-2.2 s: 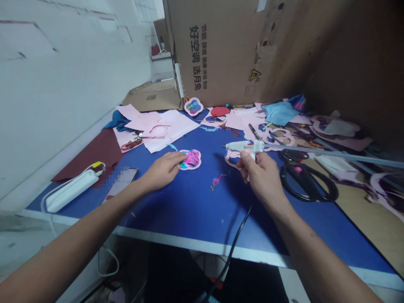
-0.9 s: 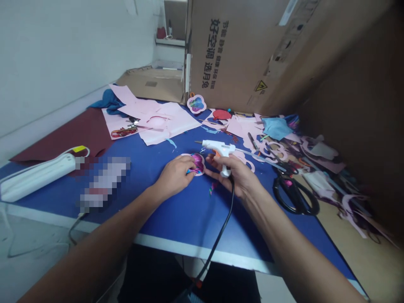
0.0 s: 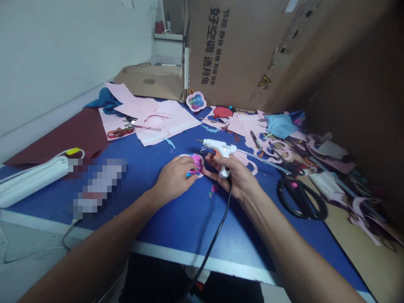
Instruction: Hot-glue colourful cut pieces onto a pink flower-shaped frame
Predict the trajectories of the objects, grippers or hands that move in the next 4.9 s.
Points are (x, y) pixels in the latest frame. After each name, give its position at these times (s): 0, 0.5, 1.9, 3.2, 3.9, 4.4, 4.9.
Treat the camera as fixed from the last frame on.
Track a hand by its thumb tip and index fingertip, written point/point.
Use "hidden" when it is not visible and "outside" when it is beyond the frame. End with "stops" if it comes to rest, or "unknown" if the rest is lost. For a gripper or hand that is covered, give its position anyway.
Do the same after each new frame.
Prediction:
white hot glue gun: (222, 150) (222, 148) (221, 173) (217, 173) (220, 172) (223, 170) (239, 172)
left hand: (196, 175)/(198, 172) (199, 174)/(198, 170) (192, 165)/(195, 170) stops
right hand: (212, 157)/(218, 154) (212, 156)/(218, 151) (216, 177)/(215, 189) (211, 178)/(212, 186) (214, 177)/(216, 186) (218, 174)/(219, 185) (232, 172)/(230, 188)

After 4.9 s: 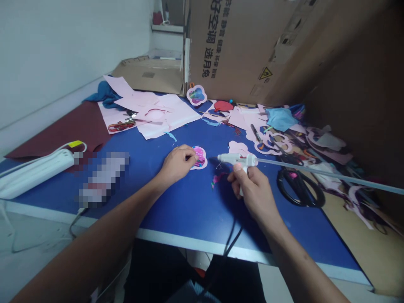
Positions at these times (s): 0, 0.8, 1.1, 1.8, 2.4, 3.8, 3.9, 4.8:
white hot glue gun: (241, 162) (252, 169) (255, 173) (255, 176) (254, 179) stops
left hand: (196, 156)/(198, 163) (199, 154)/(203, 147) (200, 155)/(203, 145) (205, 158)/(203, 140) (199, 172)/(202, 158) (205, 175)/(208, 161) (203, 178)/(208, 163) (200, 177)/(211, 165)
right hand: (234, 162)/(232, 178) (250, 171)/(242, 170) (250, 178)/(244, 176) (231, 168)/(215, 161) (214, 151)/(201, 151) (216, 150)/(202, 153) stops

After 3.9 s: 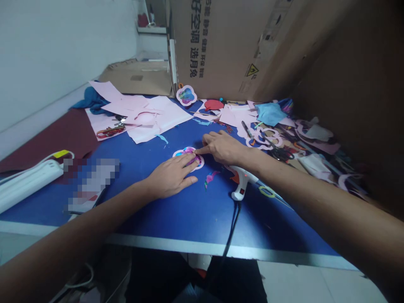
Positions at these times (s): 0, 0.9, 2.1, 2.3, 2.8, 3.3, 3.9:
pink flower with colourful pieces: (189, 157) (189, 156) (189, 157) (189, 158) (185, 157) (177, 159) (179, 161)
left hand: (196, 179)/(201, 163) (193, 179)/(204, 165) (194, 184)/(204, 170) (192, 189)/(204, 176) (178, 175)/(182, 165) (177, 179)/(178, 169) (171, 157)/(166, 154)
right hand: (209, 150)/(195, 153) (211, 149)/(195, 153) (209, 149)/(194, 153) (208, 151)/(194, 153) (215, 149)/(201, 148) (185, 176)/(177, 163) (189, 177)/(181, 165)

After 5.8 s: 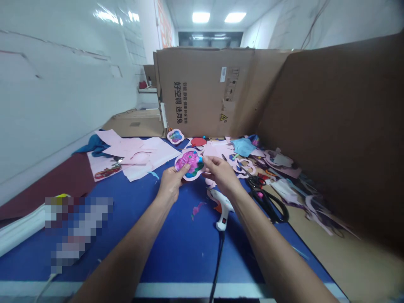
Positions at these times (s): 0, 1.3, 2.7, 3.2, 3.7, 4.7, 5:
pink flower with colourful pieces: (190, 165) (187, 181) (190, 176) (185, 172) (189, 175) (187, 172) (171, 164)
left hand: (194, 164)/(191, 165) (194, 169)/(192, 169) (191, 167)/(189, 176) (186, 165)/(186, 172) (187, 165)/(186, 174) (186, 165)/(185, 167) (166, 155)/(166, 162)
right hand: (200, 157)/(200, 161) (192, 170)/(197, 174) (200, 164)/(206, 177) (194, 169)/(202, 178) (195, 168)/(203, 177) (203, 163)/(206, 169) (222, 196)/(221, 200)

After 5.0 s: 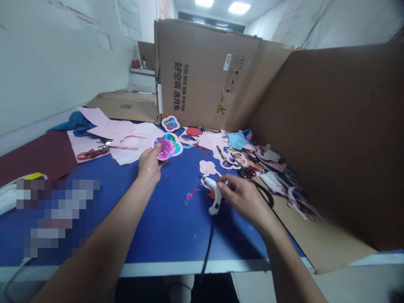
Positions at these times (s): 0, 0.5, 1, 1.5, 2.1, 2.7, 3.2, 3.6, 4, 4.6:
white hot glue gun: (214, 189) (215, 189) (219, 185) (215, 182) (212, 190) (180, 198) (144, 180) (136, 179) (128, 179) (128, 179)
pink flower with colourful pieces: (169, 146) (164, 146) (178, 170) stops
pink flower-shaped outline frame: (212, 179) (212, 179) (212, 179) (199, 172) (168, 151) (142, 130) (112, 88) (137, 105) (178, 133) (207, 138)
left hand: (162, 139)/(161, 147) (158, 137)/(157, 147) (174, 156)/(169, 154) (195, 171)/(202, 164) (171, 145)/(167, 154) (147, 131)/(148, 137) (125, 96)/(120, 105) (150, 110)/(145, 122) (173, 124)/(170, 135) (192, 141)/(189, 147)
right hand: (218, 182)/(215, 187) (211, 203)/(210, 211) (213, 202)/(211, 207) (210, 203)/(207, 210) (205, 210)/(203, 215) (176, 223)/(172, 230) (130, 197)/(132, 201) unknown

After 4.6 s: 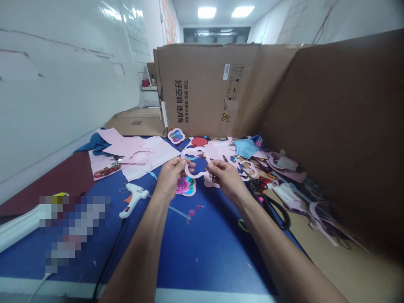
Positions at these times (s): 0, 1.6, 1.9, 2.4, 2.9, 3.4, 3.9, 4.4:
pink flower with colourful pieces: (186, 186) (186, 186) (186, 185) (192, 195) (192, 195) (192, 196) (192, 185) (203, 186)
pink flower-shaped outline frame: (197, 162) (208, 166) (211, 167) (216, 166) (215, 168) (213, 169) (216, 180) (206, 191)
right hand: (206, 164)/(208, 168) (219, 166)/(218, 167) (221, 165)/(222, 167) (227, 161)/(229, 163) (226, 163)/(229, 163) (224, 164)/(227, 164) (224, 171)/(225, 173) (210, 177)/(214, 181)

